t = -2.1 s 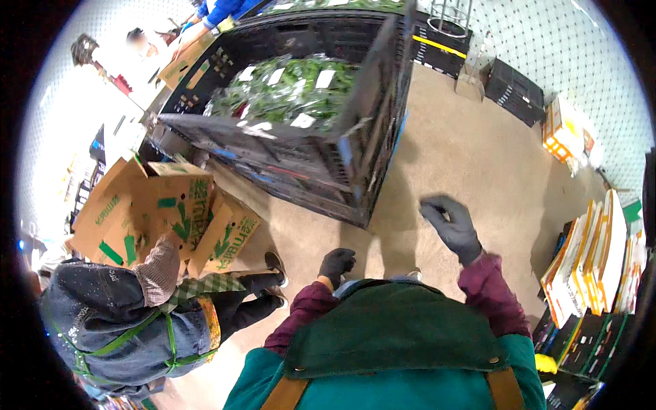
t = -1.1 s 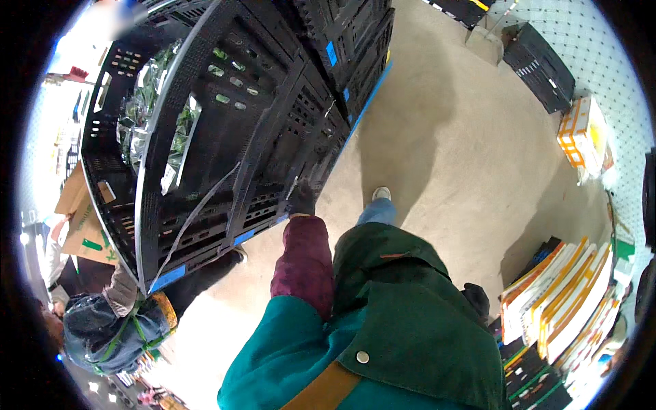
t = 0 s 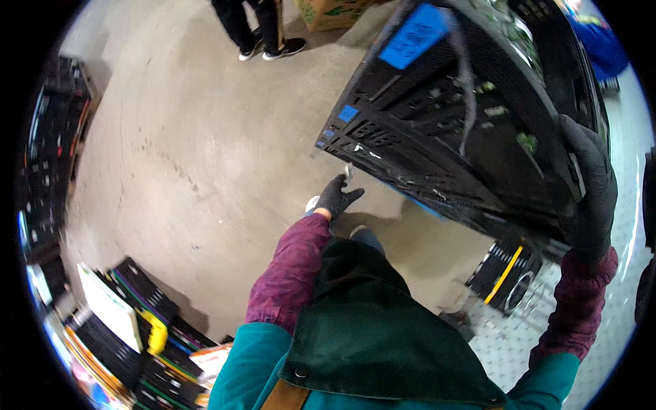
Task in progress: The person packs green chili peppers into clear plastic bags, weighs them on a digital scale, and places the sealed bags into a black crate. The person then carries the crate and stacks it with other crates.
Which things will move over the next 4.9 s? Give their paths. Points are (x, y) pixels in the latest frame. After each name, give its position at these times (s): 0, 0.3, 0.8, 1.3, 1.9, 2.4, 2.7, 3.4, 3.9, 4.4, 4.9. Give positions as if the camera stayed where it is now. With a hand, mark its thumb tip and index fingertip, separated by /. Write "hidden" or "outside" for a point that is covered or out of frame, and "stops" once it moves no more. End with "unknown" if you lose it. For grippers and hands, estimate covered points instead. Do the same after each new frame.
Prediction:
white paper label: (365, 151) (343, 145) (358, 148) (355, 156) (376, 154) (376, 157) (378, 160) (378, 160) (370, 165) (382, 152) (387, 149)
left hand: (359, 191)/(345, 178) (359, 149)/(351, 143) (362, 153)/(349, 147) (361, 158)/(354, 154) (384, 157)/(374, 145) (376, 160)/(371, 154) (386, 164)/(377, 157) (382, 164)/(377, 160) (375, 163)/(372, 155) (387, 150)/(382, 148) (393, 152)/(388, 147)
right hand: (556, 171)/(565, 122) (545, 167)/(561, 89) (613, 169)/(627, 110) (610, 162)/(625, 117) (610, 185)/(629, 137) (611, 194)/(635, 146) (615, 198)/(640, 152) unknown

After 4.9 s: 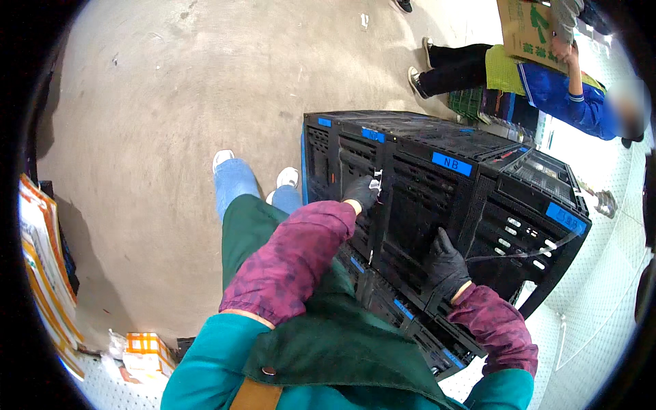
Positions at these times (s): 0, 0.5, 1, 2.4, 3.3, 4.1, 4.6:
white paper label: (375, 184) (379, 171) (358, 184) (382, 178) hidden (364, 189) (372, 184)
black crate with blue NB tag: (420, 225) (428, 237) (430, 241) (432, 238) (436, 236) (431, 236) (421, 233)
black crate of bagged green chilies: (518, 246) (527, 268) (527, 267) (525, 262) (528, 262) (526, 258) (511, 263)
left hand: (377, 189)/(373, 183) (382, 172)/(384, 170) (366, 187)/(359, 176) (373, 174)/(373, 169) (382, 174)/(380, 167) (368, 191)/(368, 190) (380, 182)/(380, 184)
right hand: (428, 262)/(429, 252) (435, 285)/(435, 264) (440, 274)/(429, 261) (439, 294)/(446, 276) (439, 294)/(443, 277) (435, 294)/(441, 275) (457, 331)/(465, 303)

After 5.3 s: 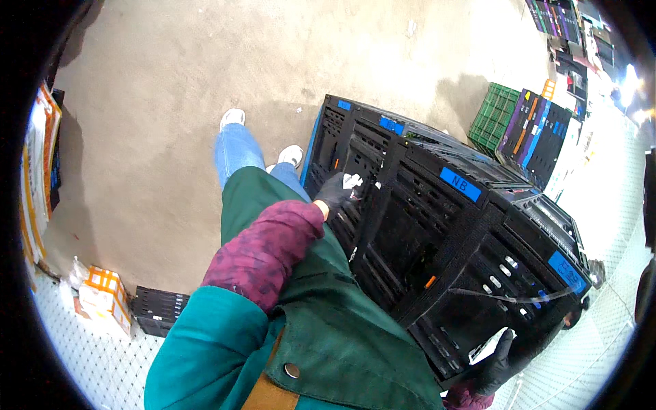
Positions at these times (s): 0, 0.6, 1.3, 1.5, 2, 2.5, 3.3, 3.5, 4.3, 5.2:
white paper label: (352, 181) (369, 175) (348, 162) (344, 169) (356, 291) (270, 383) outside outside (146, 407) (145, 368)
left hand: (355, 188)/(356, 179) (376, 183)/(371, 172) (354, 167)/(354, 159) (349, 175)/(351, 170) (340, 290)/(354, 275) (246, 395)/(275, 364) outside/(165, 398) (145, 409)/(154, 392) outside/(154, 396) (133, 366)/(131, 367)
right hand: (516, 328)/(556, 318) (512, 331)/(553, 319) (512, 332)/(553, 322) (507, 329)/(554, 315) (353, 321)/(387, 301) (279, 379)/(288, 391) outside outside outside (164, 382)/(166, 374)

